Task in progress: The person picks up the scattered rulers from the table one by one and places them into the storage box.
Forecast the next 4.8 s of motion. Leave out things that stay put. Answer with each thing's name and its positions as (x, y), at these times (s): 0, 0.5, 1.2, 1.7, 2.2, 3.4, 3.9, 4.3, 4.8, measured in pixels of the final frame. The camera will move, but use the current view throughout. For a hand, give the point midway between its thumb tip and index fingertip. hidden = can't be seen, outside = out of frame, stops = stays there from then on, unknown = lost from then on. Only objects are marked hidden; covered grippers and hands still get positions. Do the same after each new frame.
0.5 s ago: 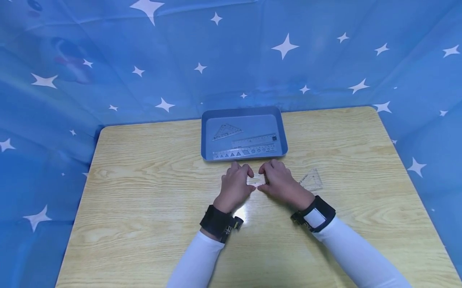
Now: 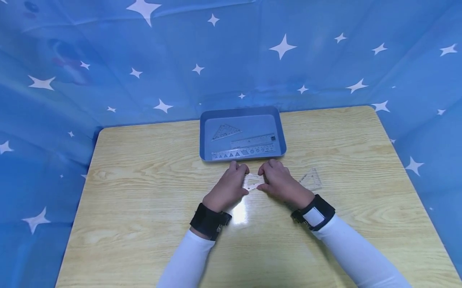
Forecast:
clear triangular set square: (253, 181) (253, 182) (253, 181) (253, 182) (253, 184) (250, 178) (242, 165) (234, 152) (229, 140)
left hand: (248, 182) (248, 182) (247, 181) (248, 183) (248, 184) (245, 171) (234, 160) (225, 149) (225, 140)
right hand: (258, 181) (266, 181) (266, 181) (264, 181) (261, 183) (259, 175) (253, 161) (247, 150) (242, 139)

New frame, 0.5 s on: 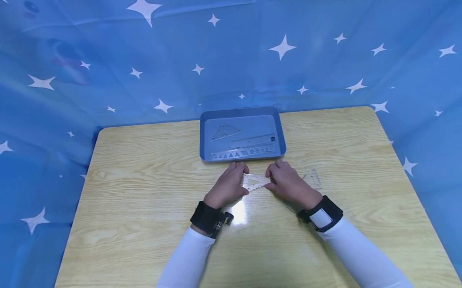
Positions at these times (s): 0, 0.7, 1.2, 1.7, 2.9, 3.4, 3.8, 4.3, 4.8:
clear triangular set square: (253, 182) (254, 181) (254, 182) (253, 184) (250, 177) (242, 164) (234, 151) (229, 140) (230, 130)
left hand: (248, 182) (247, 182) (248, 183) (248, 184) (245, 171) (234, 160) (226, 149) (225, 140) (224, 132)
right hand: (265, 181) (266, 181) (264, 182) (261, 184) (259, 175) (253, 161) (248, 150) (242, 139) (238, 131)

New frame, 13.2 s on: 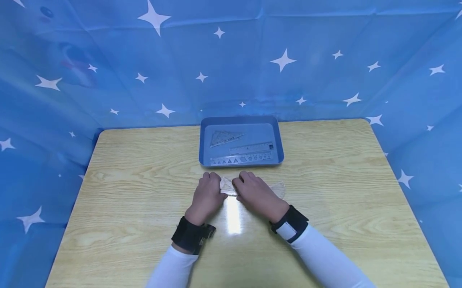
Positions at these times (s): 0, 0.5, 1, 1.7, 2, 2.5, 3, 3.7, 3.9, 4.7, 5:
clear triangular set square: (229, 188) (229, 188) (229, 188) (230, 188) (227, 186) (226, 177) (228, 155) (227, 136) stops
left hand: (222, 191) (222, 187) (223, 187) (223, 184) (221, 179) (218, 168) (224, 151) (223, 136) stops
right hand: (236, 189) (238, 190) (238, 192) (238, 189) (235, 185) (236, 176) (242, 153) (238, 135) stops

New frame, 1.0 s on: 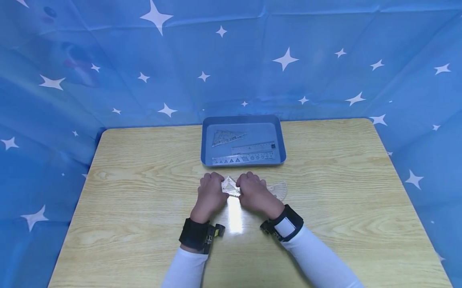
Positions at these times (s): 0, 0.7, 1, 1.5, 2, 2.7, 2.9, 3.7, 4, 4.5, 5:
clear triangular set square: (230, 187) (231, 188) (229, 186) (228, 176) (230, 155) (228, 135) (229, 134) (229, 134) (229, 134) (229, 137) (226, 138)
left hand: (225, 187) (225, 183) (223, 179) (220, 167) (226, 151) (225, 136) (224, 135) (223, 137) (223, 138) (229, 132) (234, 139)
right hand: (239, 191) (239, 189) (237, 184) (238, 175) (243, 153) (240, 134) (240, 133) (239, 133) (240, 134) (246, 130) (254, 132)

